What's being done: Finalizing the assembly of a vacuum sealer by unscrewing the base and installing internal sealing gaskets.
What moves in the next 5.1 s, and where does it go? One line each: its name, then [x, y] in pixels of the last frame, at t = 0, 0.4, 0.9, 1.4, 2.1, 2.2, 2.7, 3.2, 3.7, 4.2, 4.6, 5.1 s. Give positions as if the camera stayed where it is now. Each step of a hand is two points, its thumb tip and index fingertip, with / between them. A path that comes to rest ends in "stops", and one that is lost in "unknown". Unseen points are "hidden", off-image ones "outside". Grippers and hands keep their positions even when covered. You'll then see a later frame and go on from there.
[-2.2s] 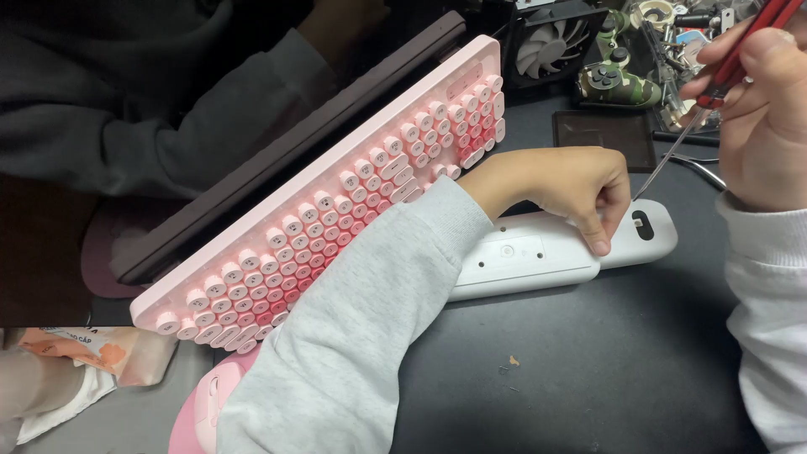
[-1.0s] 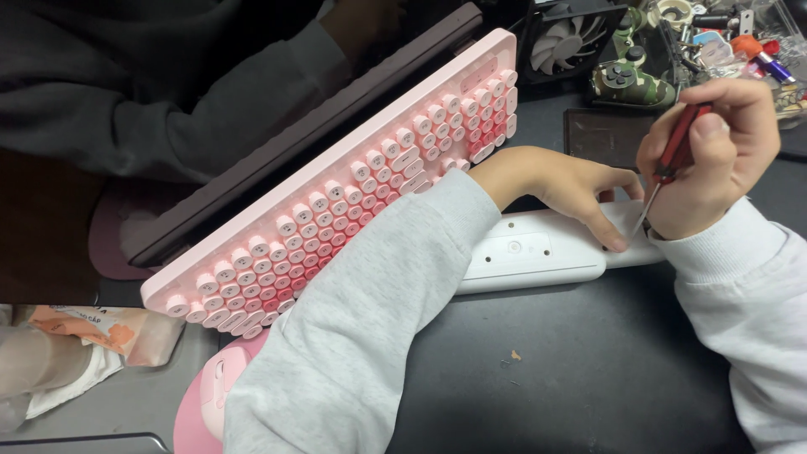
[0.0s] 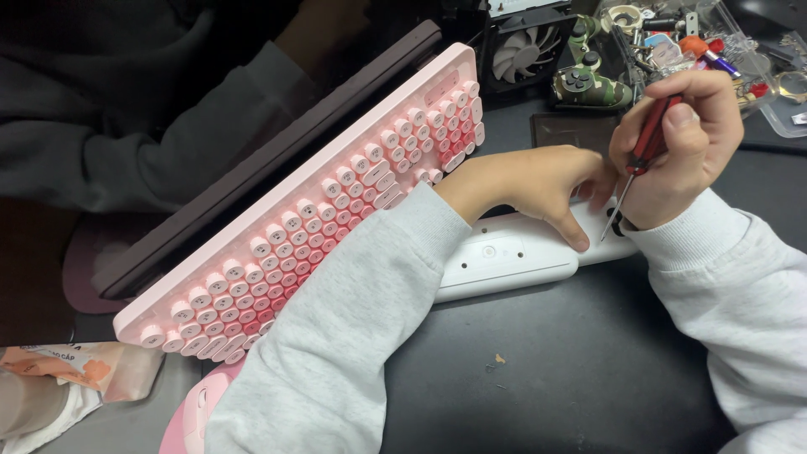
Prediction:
red-handled screwdriver: [638, 161] [659, 154] [657, 154] [651, 159] [621, 180] [619, 185] [621, 196] [619, 201] [612, 196] [608, 201] [613, 197] [616, 195]
left hand: [582, 250]/[592, 211] [583, 252]/[576, 243] [576, 257]/[572, 250] [575, 250]/[591, 218] [576, 245]/[585, 205] [576, 245]/[585, 203] [577, 246]/[586, 205] [577, 246]/[587, 205] [580, 238]/[580, 206] [592, 225]/[591, 201] [580, 191]/[584, 184] [653, 106]/[671, 141]
right hand: [677, 108]/[658, 96] [710, 92]/[688, 77] [705, 94]/[684, 79] [697, 100]/[677, 87] [662, 130]/[642, 125] [660, 137]/[641, 134] [669, 160]/[654, 154] [670, 167]/[657, 162] [600, 170]/[631, 160] [627, 183]/[632, 142] [655, 164]/[623, 151] [634, 159]/[634, 156]

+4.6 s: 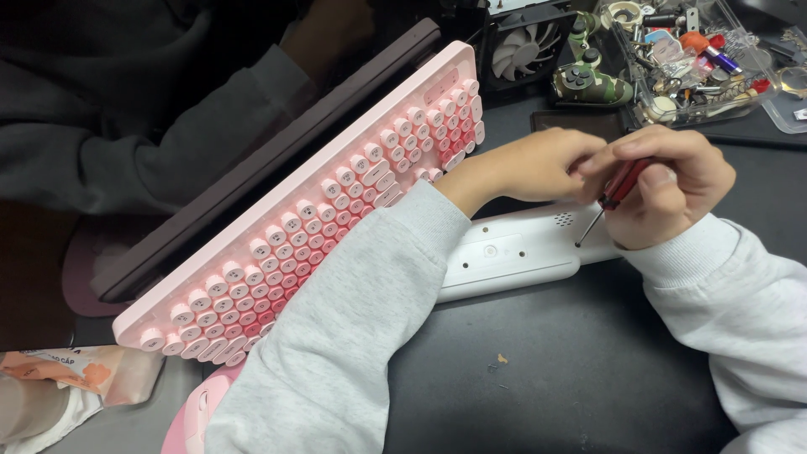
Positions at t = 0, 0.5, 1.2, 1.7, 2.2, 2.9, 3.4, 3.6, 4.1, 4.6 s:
left hand: [579, 189]/[583, 183] [653, 104]/[671, 140] [513, 130]/[540, 124] [731, 275]/outside [657, 113]/outside [602, 173]/[588, 173] [607, 186]/[591, 180] [607, 176]/[590, 178] [600, 172]/[590, 174] [596, 171]/[583, 174]
right hand: [656, 162]/[623, 149] [634, 157]/[634, 154] [637, 157]/[633, 151] [624, 166]/[615, 137] [606, 189]/[641, 165] [608, 184]/[629, 148] [655, 178]/[632, 153] [631, 171]/[636, 143] [621, 175]/[636, 154] [600, 174]/[625, 143]

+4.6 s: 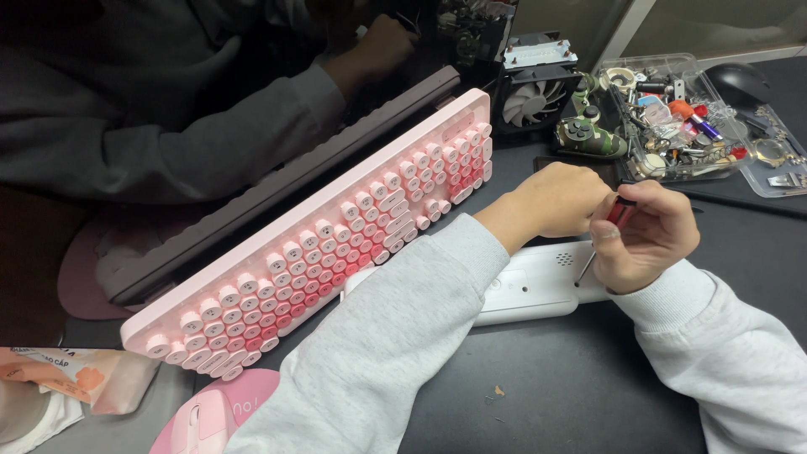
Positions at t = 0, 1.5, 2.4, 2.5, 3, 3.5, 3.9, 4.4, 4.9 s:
red-handled screwdriver: [612, 224] [604, 224] [613, 228] [611, 228] [612, 226] [602, 234] [611, 238] [614, 232] [610, 248]
right hand: [602, 218]/[625, 192] [602, 220]/[613, 190] [596, 222]/[623, 198] [610, 226]/[621, 202] [595, 218]/[615, 187] [618, 209]/[619, 192] [608, 231]/[627, 211] [603, 223]/[628, 205] [641, 233]/[637, 218]

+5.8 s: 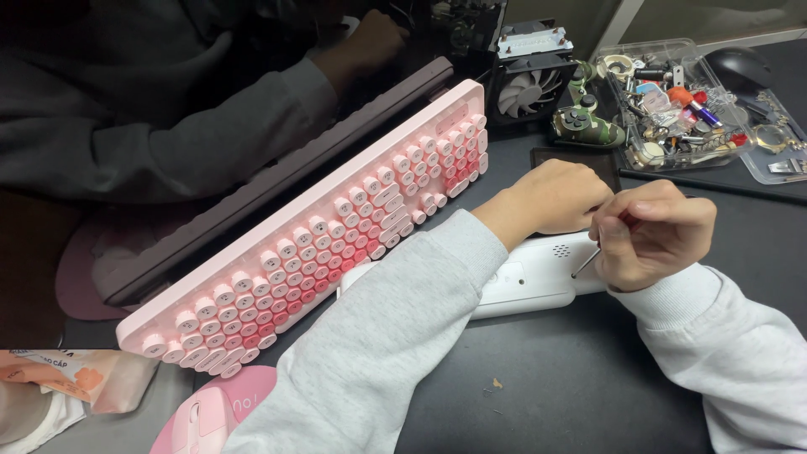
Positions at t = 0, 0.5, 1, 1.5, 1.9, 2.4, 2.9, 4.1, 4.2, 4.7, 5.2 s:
red-handled screwdriver: [598, 250] [599, 253] [608, 259] [575, 242] [604, 91] [558, 156] [555, 162] [551, 169] [549, 170] [560, 157] [558, 161]
white vacuum sealer: [503, 280] [502, 282] [502, 283] [473, 285] [447, 280] stops
left hand: [599, 212]/[586, 219] [598, 247]/[603, 249] [610, 254]/[608, 257] [575, 237]/[582, 241] [547, 208]/[552, 216] [540, 194]/[519, 206] [533, 188]/[520, 206] [534, 176]/[518, 201] [535, 176]/[518, 201] [534, 177]/[525, 174] [528, 175]/[515, 190]
right hand: [611, 211]/[644, 208] [607, 250]/[618, 239] [593, 273]/[634, 248] [552, 249]/[596, 227] [630, 40]/[628, 30] [539, 178]/[540, 167] [539, 181]/[543, 175] [533, 179]/[538, 171] [530, 180]/[538, 170] [547, 169]/[543, 164] [543, 173]/[540, 171]

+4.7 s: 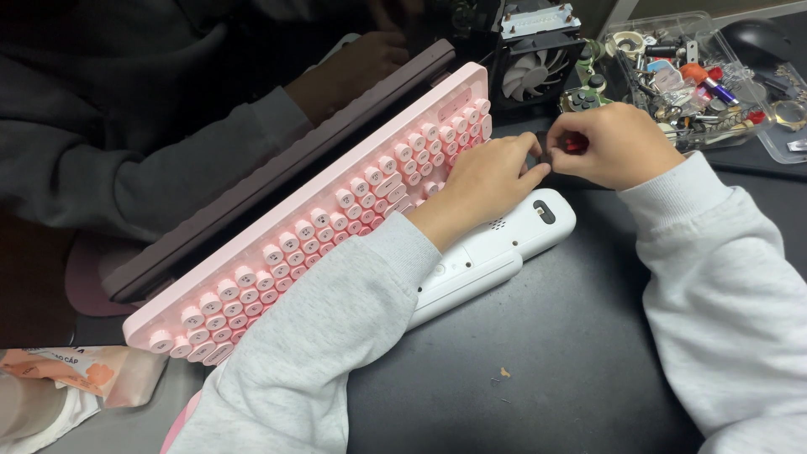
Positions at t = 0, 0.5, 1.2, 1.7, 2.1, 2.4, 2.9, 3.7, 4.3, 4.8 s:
red-handled screwdriver: [572, 144] [571, 148] [567, 191] [567, 191] [566, 194] [564, 189] [556, 160] [588, 143] stops
left hand: [545, 165]/[536, 162] [540, 163]/[526, 179] [522, 172]/[503, 191] [521, 173]/[505, 193] stops
right hand: [558, 156]/[554, 151] [555, 161]/[551, 159] [558, 211]/[547, 214] [554, 218]/[553, 216] [552, 211]/[549, 217] [551, 210]/[551, 208] [543, 175]/[517, 165] [622, 112]/[611, 79] [619, 116]/[613, 87] [599, 124]/[600, 92]

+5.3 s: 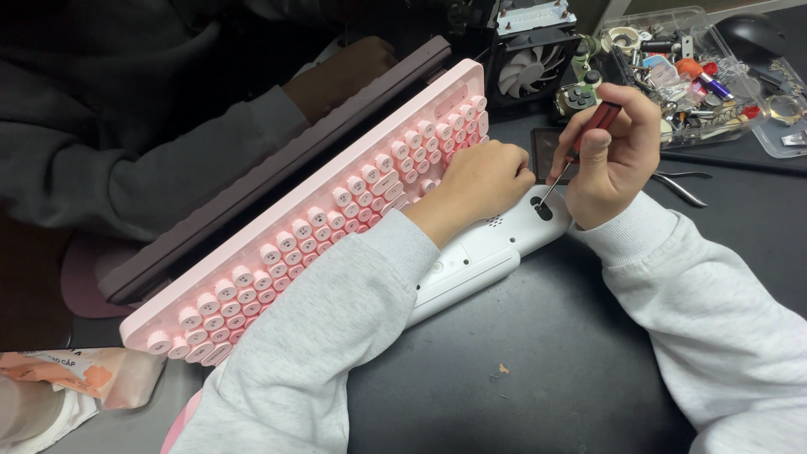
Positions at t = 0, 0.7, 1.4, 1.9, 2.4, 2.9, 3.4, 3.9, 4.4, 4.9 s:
red-handled screwdriver: [580, 145] [575, 153] [577, 150] [579, 153] [589, 161] [587, 155] [573, 148] stops
left hand: [519, 170]/[505, 187] [518, 169]/[504, 185] [526, 169]/[514, 188] [527, 165]/[516, 184] [523, 169]/[508, 185] [528, 171]/[513, 191] [530, 168]/[537, 169] [532, 166]/[520, 186] [543, 167]/[549, 162] [552, 160]/[544, 171]
right hand: [601, 130]/[600, 93] [572, 157]/[599, 116] [578, 150]/[608, 105] [581, 158]/[615, 113] [569, 153]/[600, 122] [556, 149]/[601, 119] [563, 146]/[587, 114] [573, 147]/[591, 109] [579, 151]/[583, 106] [549, 144]/[584, 112]

